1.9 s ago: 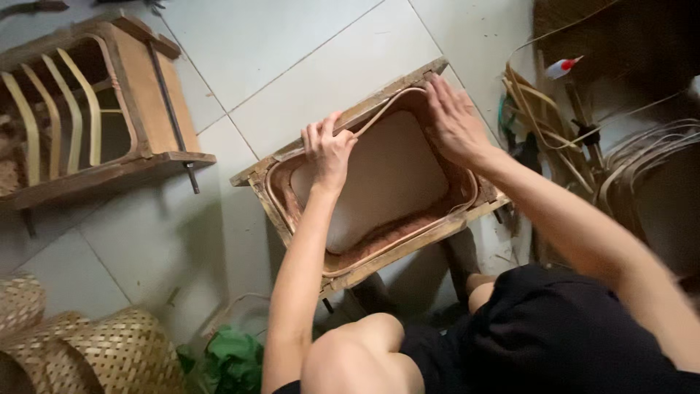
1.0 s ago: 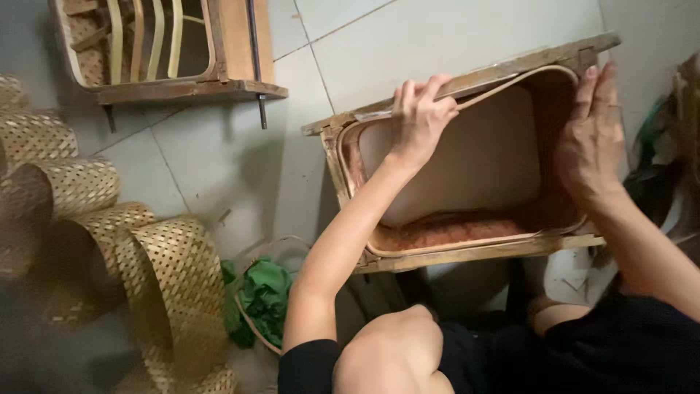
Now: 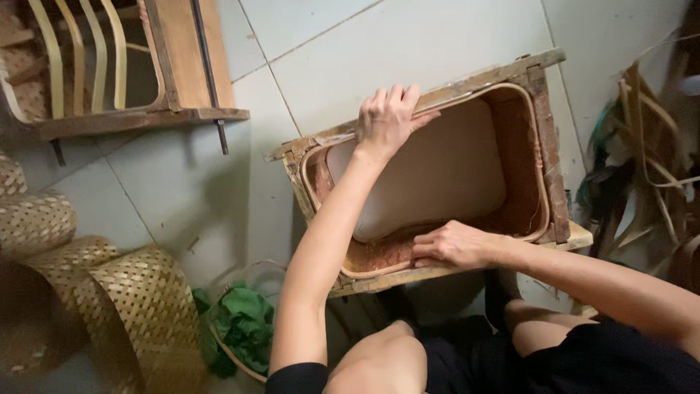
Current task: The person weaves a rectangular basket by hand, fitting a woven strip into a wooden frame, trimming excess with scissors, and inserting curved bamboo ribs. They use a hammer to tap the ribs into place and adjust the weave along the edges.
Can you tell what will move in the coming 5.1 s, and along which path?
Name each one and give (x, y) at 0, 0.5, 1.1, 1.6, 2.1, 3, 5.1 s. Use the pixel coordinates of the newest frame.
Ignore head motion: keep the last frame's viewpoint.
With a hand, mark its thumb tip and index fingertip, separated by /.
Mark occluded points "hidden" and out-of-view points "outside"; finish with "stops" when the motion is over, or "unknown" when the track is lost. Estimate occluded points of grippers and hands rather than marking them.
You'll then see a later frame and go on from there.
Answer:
woven bamboo strip loop: (142, 315) (142, 315) (142, 315) (142, 315) (142, 315) (131, 334) (499, 178)
rattan rim hoop: (421, 112) (411, 127) (411, 127) (415, 122) (417, 117) (420, 72) (420, 72)
left hand: (436, 115)/(407, 96) (432, 165)/(421, 137) (407, 232)/(408, 227) (385, 182)/(390, 183) (321, 176)/(312, 151) (161, 316)/(133, 332) (370, 118)/(369, 94)
right hand: (421, 267)/(420, 258) (431, 235)/(422, 227) (437, 230)/(425, 232) (427, 147)/(397, 130) (403, 126)/(370, 112) (436, 63)/(418, 39) (434, 108)/(431, 102)

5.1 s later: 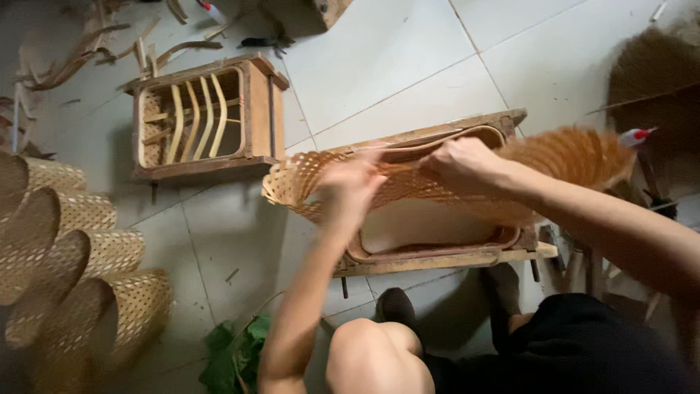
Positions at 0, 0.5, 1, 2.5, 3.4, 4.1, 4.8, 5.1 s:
woven bamboo strip loop: (437, 175) (378, 208) (420, 206) (428, 214) stops
left hand: (375, 173)/(375, 157) (198, 253)/(215, 220) (299, 225)/(299, 200) (354, 203)/(348, 208) (403, 216)/(408, 208) (412, 212)/(411, 207) (412, 222)/(407, 186) (392, 201)/(377, 164)
right hand: (423, 170)/(422, 168) (392, 201)/(378, 195) (436, 207)/(419, 192) (428, 221)/(434, 221) (429, 224)/(417, 200) (498, 220)/(497, 192) (495, 225)/(498, 198) (490, 218)/(510, 220)

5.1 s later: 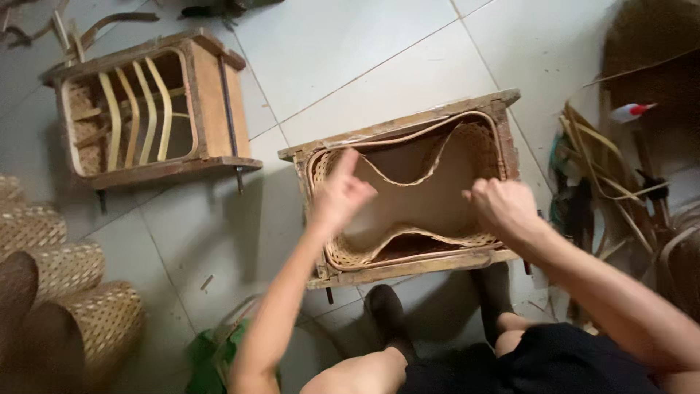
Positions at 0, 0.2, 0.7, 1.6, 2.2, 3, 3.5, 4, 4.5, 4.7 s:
woven bamboo strip loop: (407, 197) (403, 194) (405, 188) (406, 208) (399, 202) (402, 204) (406, 211) (402, 205) (404, 208) (410, 210)
left hand: (369, 191)/(350, 149) (333, 173)/(307, 129) (323, 162)/(312, 138) (357, 300)/(328, 260) (413, 248)/(416, 234) (416, 183)/(402, 123) (403, 161)/(406, 109) (408, 162)/(402, 112) (416, 169)/(405, 109) (409, 215)/(397, 155)
right hand: (475, 199)/(495, 198) (427, 179)/(402, 157) (389, 182)/(380, 155) (421, 255)/(410, 229) (497, 280)/(469, 228) (495, 134)/(481, 82) (481, 133)/(459, 125) (386, 182)/(387, 175) (385, 192)/(391, 189) (402, 253)/(394, 237)

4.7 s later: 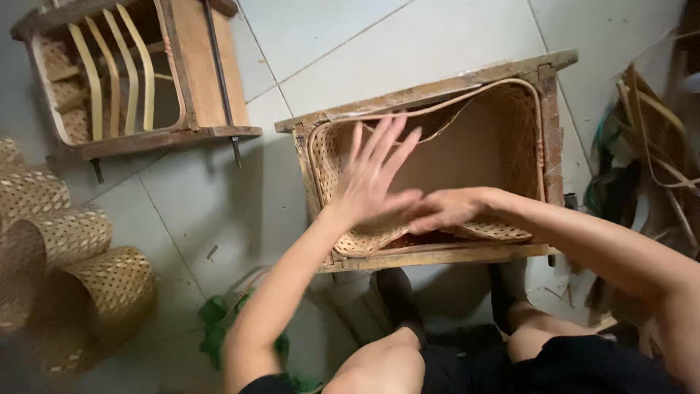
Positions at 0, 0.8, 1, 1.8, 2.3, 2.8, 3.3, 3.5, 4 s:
woven bamboo strip loop: (424, 186) (423, 175) (418, 175) (410, 179) (407, 182) (409, 180) (413, 177) (415, 182) (413, 185)
left hand: (422, 195)/(414, 132) (409, 198)/(394, 129) (416, 146)/(407, 75) (420, 128)/(404, 80) (415, 124)/(398, 86) (421, 119)/(393, 93) (421, 115)/(394, 93) (408, 99)/(398, 86) (392, 100)/(397, 90)
right hand: (414, 231)/(405, 212) (435, 136)/(422, 132) (434, 105)/(425, 92) (391, 161)/(380, 148) (388, 142)/(380, 133) (393, 147)/(384, 143) (415, 170)/(405, 165) (448, 116)/(442, 106) (441, 110)/(439, 96)

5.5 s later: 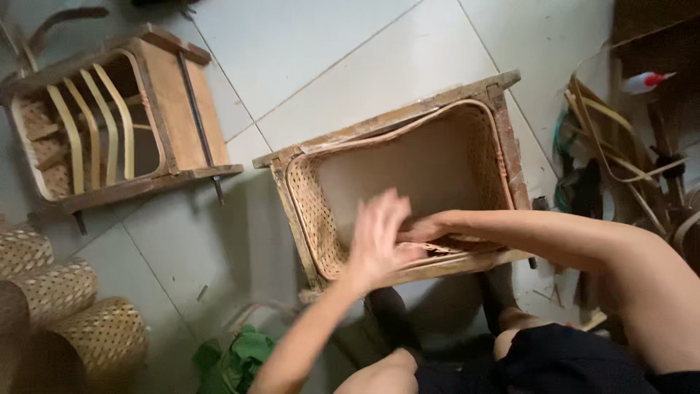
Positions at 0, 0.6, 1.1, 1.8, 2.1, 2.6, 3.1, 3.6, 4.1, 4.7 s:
woven bamboo strip loop: (396, 197) (404, 195) (392, 211) (404, 205) stops
flat pale bamboo hoop: (593, 137) (593, 137) (606, 138) (623, 128) (430, 166) (419, 194) (407, 186) (408, 181) (408, 188) (400, 192)
left hand: (426, 249)/(403, 197) (409, 269)/(414, 256) (415, 289)/(422, 265) (432, 238)/(410, 202) (426, 243)/(440, 229) (443, 249)/(449, 240) (417, 251)/(423, 243) (410, 234)/(416, 222) (369, 175)/(372, 153) (378, 170)/(380, 175)
right hand: (393, 244)/(384, 238) (399, 254)/(388, 245) (567, 120)/(570, 109) outside (577, 122)/(588, 70) (439, 129)/(445, 120) (460, 115)/(473, 106) (491, 138)/(469, 115) (504, 175)/(464, 150) (462, 184)/(453, 157)

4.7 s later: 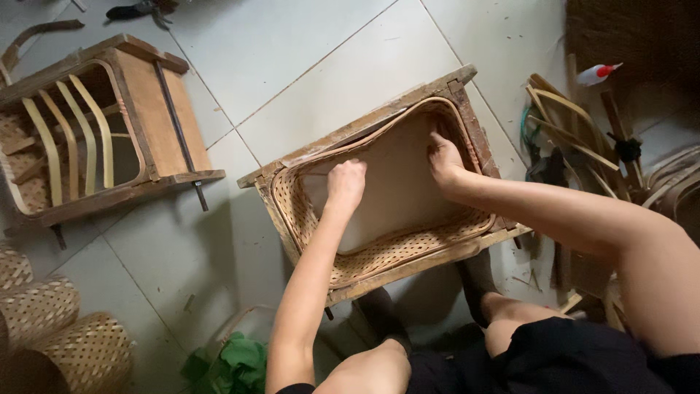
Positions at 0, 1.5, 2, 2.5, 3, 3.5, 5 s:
wooden-handled hammer: (555, 231) (555, 231) (555, 231) (555, 231) (555, 231) (555, 231) (585, 244)
left hand: (359, 169)/(360, 173) (347, 242)/(345, 246) (361, 228)/(365, 230) (342, 297)/(329, 279) (420, 265)/(419, 254) (432, 262)/(436, 252) (437, 257)/(436, 251)
right hand: (438, 177)/(429, 153) (404, 224)/(396, 218) (418, 235)/(412, 237) (449, 220)/(434, 206) (561, 158)/(551, 150) (540, 198)/(551, 183) (505, 258)/(479, 225)

